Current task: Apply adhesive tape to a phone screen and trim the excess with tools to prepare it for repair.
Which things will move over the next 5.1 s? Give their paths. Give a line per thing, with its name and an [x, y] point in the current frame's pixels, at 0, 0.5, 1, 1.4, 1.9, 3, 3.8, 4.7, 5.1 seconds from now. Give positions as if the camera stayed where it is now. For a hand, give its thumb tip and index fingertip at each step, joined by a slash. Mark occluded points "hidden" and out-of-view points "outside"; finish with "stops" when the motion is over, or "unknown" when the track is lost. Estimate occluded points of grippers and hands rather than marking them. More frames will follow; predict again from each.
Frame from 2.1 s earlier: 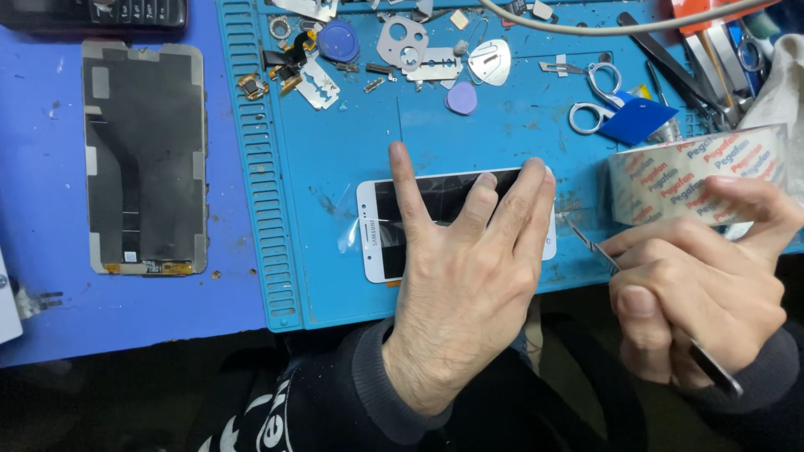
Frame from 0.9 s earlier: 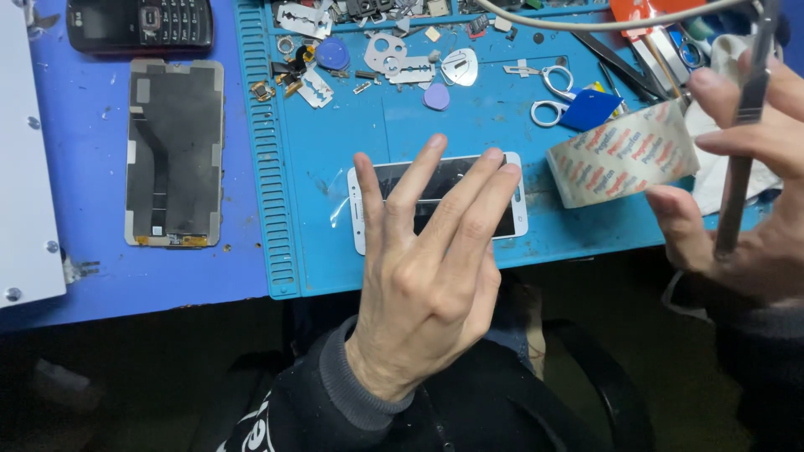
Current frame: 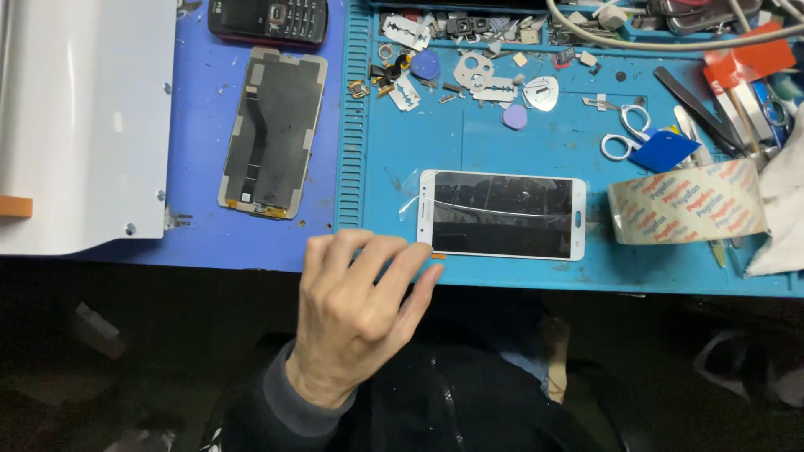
white Samsung phone screen: [501, 215] [472, 220] [475, 224] [484, 201] [499, 236] [489, 240] [481, 211] [478, 163] [479, 154]
left hand: [428, 268]/[424, 249] [450, 255]/[410, 218] [453, 254]/[367, 178] [459, 308]/[335, 140] [539, 200]/[455, 39] [497, 238]/[422, 95] [456, 237]/[425, 133] [482, 253]/[446, 154] [457, 294]/[424, 149]

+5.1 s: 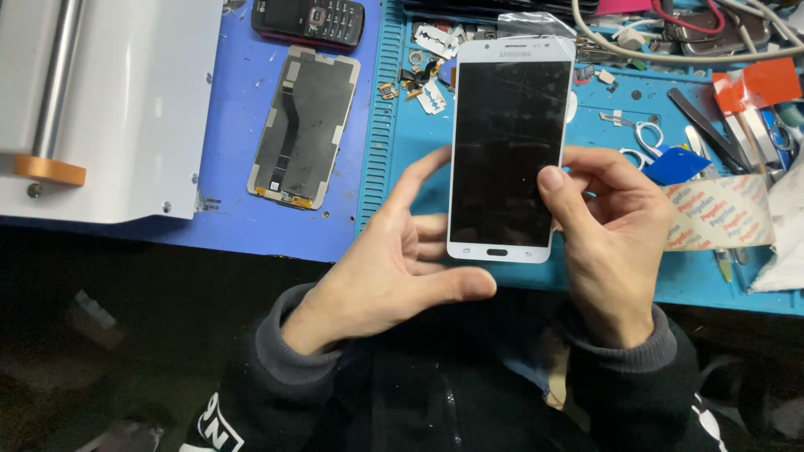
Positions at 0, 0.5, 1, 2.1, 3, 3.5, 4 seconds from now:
white Samsung phone screen: [509, 152] [464, 205] [484, 265] [478, 281] [475, 288] [465, 295] [459, 294]
left hand: [481, 286]/[454, 149] [487, 293]/[477, 189] [489, 353]/[493, 241] [495, 361]/[476, 281] [481, 262]/[477, 265] [468, 260]/[469, 277] [461, 252]/[470, 264]
right hand: [548, 180]/[551, 160] [494, 246]/[499, 235] [504, 204]/[514, 216] [520, 187]/[526, 177] [524, 184]/[558, 183] [503, 200]/[510, 203] [547, 180]/[515, 190]

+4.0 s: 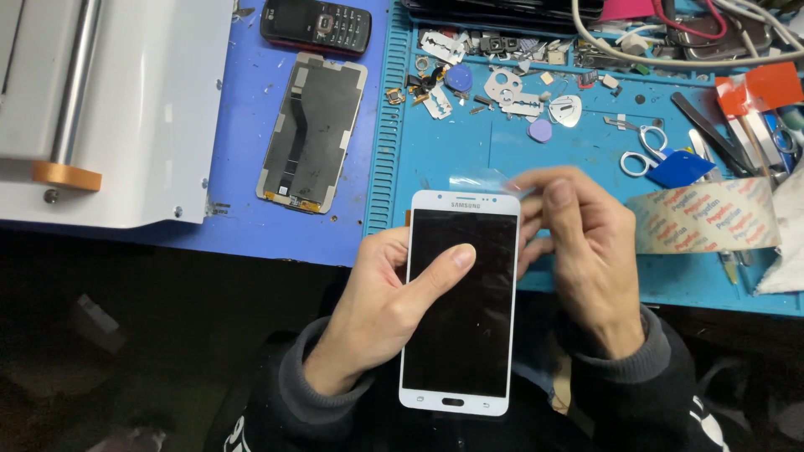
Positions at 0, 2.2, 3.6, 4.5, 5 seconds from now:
white Samsung phone screen: [460, 303] [491, 269] [469, 304] [484, 330] [476, 333]
small silver scissors: [652, 156] outside [564, 282] [561, 285] [564, 295]
left hand: [462, 261]/[471, 272] [484, 228]/[468, 263] [466, 268]/[477, 250] [495, 296]/[523, 245] [487, 302]/[522, 284]
right hand: [549, 187]/[517, 197] outside [576, 326]/[568, 285] [554, 326]/[565, 321] [564, 340]/[574, 334]

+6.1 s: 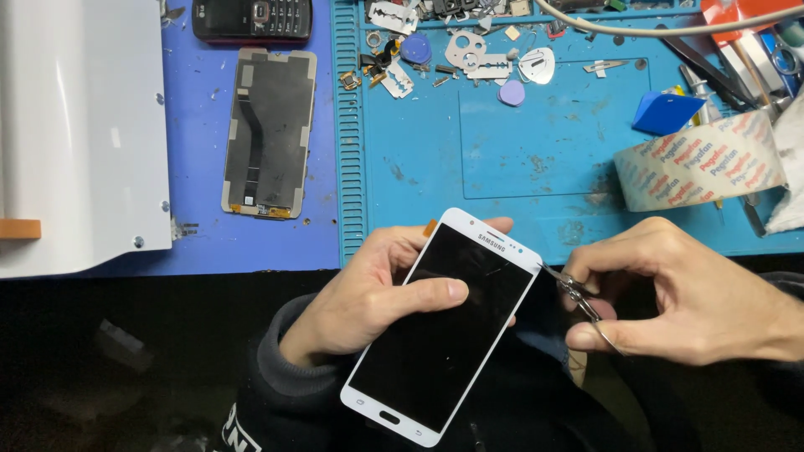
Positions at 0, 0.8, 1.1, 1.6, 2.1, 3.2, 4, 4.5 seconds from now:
white Samsung phone screen: [442, 326] [442, 338] [436, 331] [437, 330] [401, 301] [448, 326] [459, 333] [456, 336]
small silver scissors: [573, 294] [567, 291] [585, 294] [572, 294] [508, 176] [480, 168] stops
left hand: [455, 296]/[498, 256] [457, 306]/[481, 293] [449, 297]/[482, 272] [450, 296]/[489, 265] [393, 253]/[414, 231] [445, 293]/[467, 277] [460, 306]/[489, 278] [457, 312]/[482, 289]
right hand: [581, 341]/[595, 327] [578, 338]/[583, 321] [590, 340]/[602, 323] [575, 341]/[592, 325] [544, 222]/[511, 143] [525, 200]/[512, 207] [517, 224]/[509, 185] [518, 191]/[499, 180]

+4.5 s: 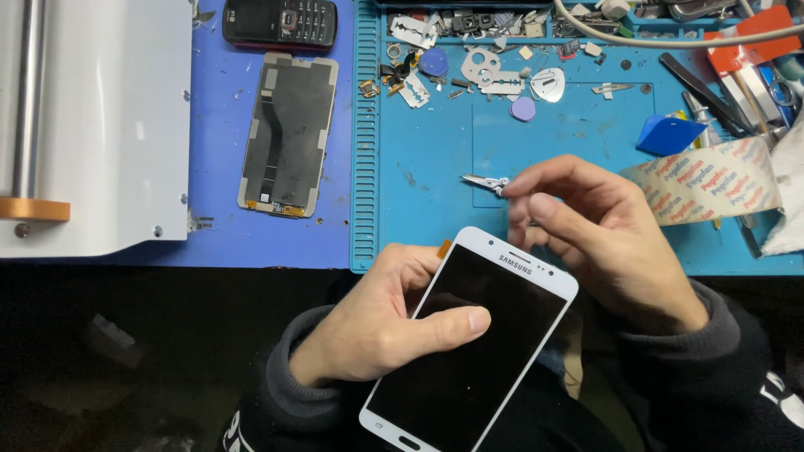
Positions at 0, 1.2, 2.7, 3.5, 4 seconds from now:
white Samsung phone screen: [470, 347] [455, 337] [412, 338] [421, 351] [423, 351]
small silver scissors: [495, 185] [495, 185] [545, 305] [544, 314] [542, 317]
left hand: [472, 323]/[497, 302] [456, 307]/[466, 300] [423, 310]/[442, 292] [441, 325]/[456, 311] [442, 326]/[465, 310]
right hand: [534, 209]/[515, 198] [515, 216]/[505, 156] [558, 352]/[549, 318] [558, 356]/[539, 347] [563, 355]/[539, 330]

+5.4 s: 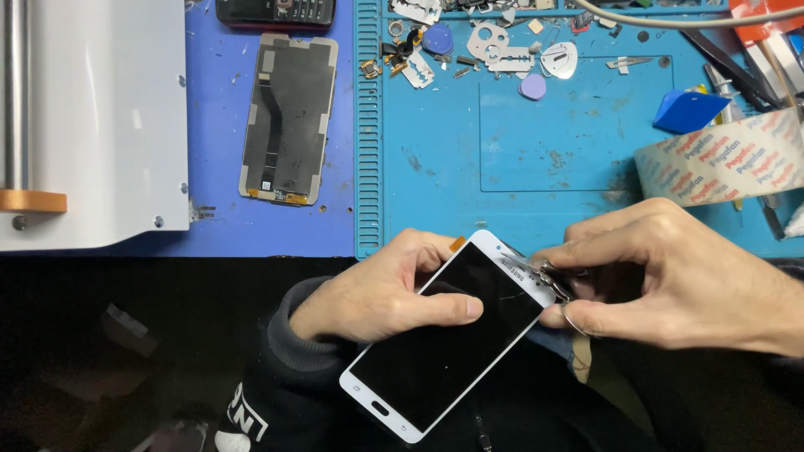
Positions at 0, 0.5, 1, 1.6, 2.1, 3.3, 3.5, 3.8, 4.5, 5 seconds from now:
white Samsung phone screen: [447, 335] [444, 332] [426, 316] [406, 270] [418, 275] [429, 286] [431, 287] [448, 257] [460, 236] [460, 234]
small silver scissors: [549, 279] [559, 258] [531, 166] [509, 172] stops
left hand: [469, 315]/[489, 302] [463, 310]/[484, 296] [431, 277]/[441, 270] [398, 233]/[410, 209] [411, 243]/[424, 217] [425, 255]/[439, 238] [427, 253]/[440, 237] [431, 224]/[445, 202] [441, 219]/[450, 184] [439, 213]/[450, 180]
right hand: [559, 321]/[529, 283] [567, 295]/[542, 273] [545, 209]/[527, 125] [519, 169]/[539, 117] [522, 166]/[510, 162] [556, 235]/[604, 227] [564, 252]/[587, 240] [546, 259]/[537, 235] [557, 280]/[562, 266] [572, 283]/[561, 259]

